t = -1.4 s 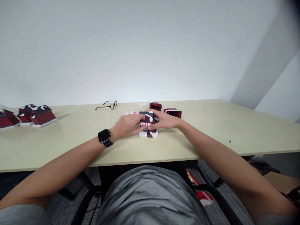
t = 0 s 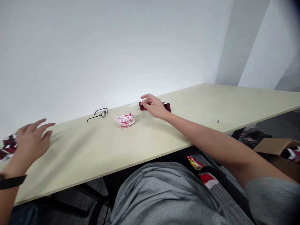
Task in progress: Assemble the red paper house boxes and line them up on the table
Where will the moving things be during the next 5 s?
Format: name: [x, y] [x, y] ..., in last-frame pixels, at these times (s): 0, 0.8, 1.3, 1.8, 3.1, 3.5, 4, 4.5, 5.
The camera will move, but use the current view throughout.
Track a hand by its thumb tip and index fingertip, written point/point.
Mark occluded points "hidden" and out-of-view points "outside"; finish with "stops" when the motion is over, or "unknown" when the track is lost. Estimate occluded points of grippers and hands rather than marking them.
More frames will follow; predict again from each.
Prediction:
red paper house box: [166, 108] [160, 114] [152, 109] [147, 114] [145, 117] [144, 118] [143, 120] [143, 121] [141, 125]
left hand: [56, 131]/[64, 120] [123, 117]/[121, 122] [124, 117]/[123, 123] [124, 118]/[122, 123] [123, 118]/[123, 122] [122, 117]/[125, 119] [123, 117]/[125, 119] [120, 115]/[124, 116] [123, 115]/[124, 116]
right hand: [144, 105]/[141, 99] [153, 109]/[154, 110] [149, 113]/[147, 102] [141, 116]/[143, 105] [145, 123]/[141, 115] unknown

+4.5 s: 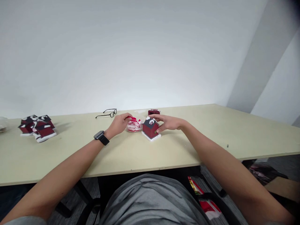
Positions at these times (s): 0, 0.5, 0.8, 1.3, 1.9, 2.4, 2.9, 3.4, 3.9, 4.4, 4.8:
red and white striped awning strip: [133, 119] [134, 119] [134, 117] [146, 123] [149, 128] stops
left hand: [131, 118]/[133, 120] [133, 119]/[134, 120] [133, 117]/[134, 118] [143, 125]/[145, 123] [146, 130]/[149, 129] [145, 129]/[147, 128] [146, 130]/[147, 129] [146, 131]/[147, 131] [145, 130]/[145, 129] stops
right hand: [157, 133]/[147, 118] [152, 131]/[151, 120] [148, 137]/[145, 125] [146, 135]/[145, 127] [147, 127]/[145, 125] [147, 122]/[144, 124] [147, 123]/[144, 123] [148, 133]/[144, 123] [149, 133]/[145, 124] [147, 129]/[144, 122] [149, 133]/[145, 123]

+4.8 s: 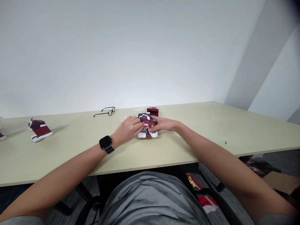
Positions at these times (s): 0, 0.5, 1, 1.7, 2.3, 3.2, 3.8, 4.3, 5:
right hand: [148, 132]/[143, 121] [147, 131]/[143, 121] [145, 127]/[142, 120] stops

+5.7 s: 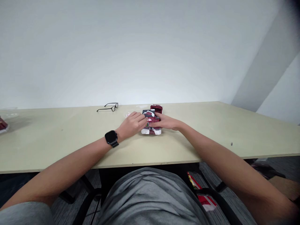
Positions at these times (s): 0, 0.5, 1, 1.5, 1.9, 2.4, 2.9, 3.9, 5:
red paper house box: [151, 122] [151, 123] [151, 122] [151, 122] [151, 122] [150, 122] [150, 122] [148, 127] [99, 129]
red and white striped awning strip: [150, 120] [149, 120] [150, 120] [150, 119] [149, 120] [150, 119] [151, 120] [147, 126] hidden
left hand: [146, 123]/[145, 123] [147, 123]/[145, 123] [147, 123]/[145, 123] [145, 121]/[146, 122] [146, 122]/[146, 123] [146, 122]/[145, 122] [148, 123]/[145, 124] [152, 129]/[149, 118] [94, 125]/[99, 119]
right hand: [148, 126]/[148, 118] [148, 124]/[147, 118] [148, 123]/[146, 118] [148, 124]/[147, 117] [148, 122]/[146, 117] [149, 126]/[147, 117] [148, 126]/[147, 119] [150, 129]/[146, 122] [152, 110]/[150, 113]

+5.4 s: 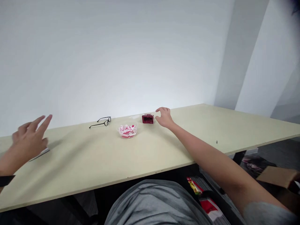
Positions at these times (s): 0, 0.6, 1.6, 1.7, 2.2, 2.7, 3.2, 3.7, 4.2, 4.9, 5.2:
red paper house box: [148, 119] [148, 119] [147, 122] [147, 122] [147, 125] [149, 127] [146, 128] [144, 132] stops
red and white striped awning strip: hidden hidden hidden hidden hidden [125, 126] [136, 129] [139, 131] [141, 130] [142, 131] [144, 131]
right hand: [157, 117]/[156, 112] [156, 125]/[156, 125] [153, 120]/[150, 122] [154, 119]/[153, 120] [148, 123]/[151, 126] [148, 124]/[150, 118] [146, 129]/[146, 114] [145, 133]/[144, 127] stops

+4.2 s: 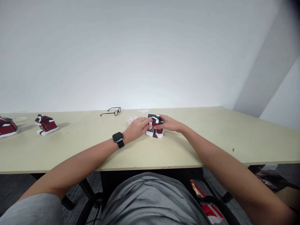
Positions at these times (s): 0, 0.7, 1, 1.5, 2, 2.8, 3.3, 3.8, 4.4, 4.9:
left hand: [150, 125]/[153, 123] [147, 126]/[150, 126] [149, 125]/[149, 126] [150, 126]/[152, 125] [152, 127]/[153, 127] [152, 127]/[145, 126] stops
right hand: [154, 127]/[153, 122] [154, 128]/[153, 121] [154, 128]/[153, 121] [154, 127]/[155, 122] [154, 128]/[155, 123] [155, 128]/[155, 121] [155, 128]/[154, 120] [155, 128]/[155, 120] [154, 127]/[154, 120] [154, 121]/[153, 120]

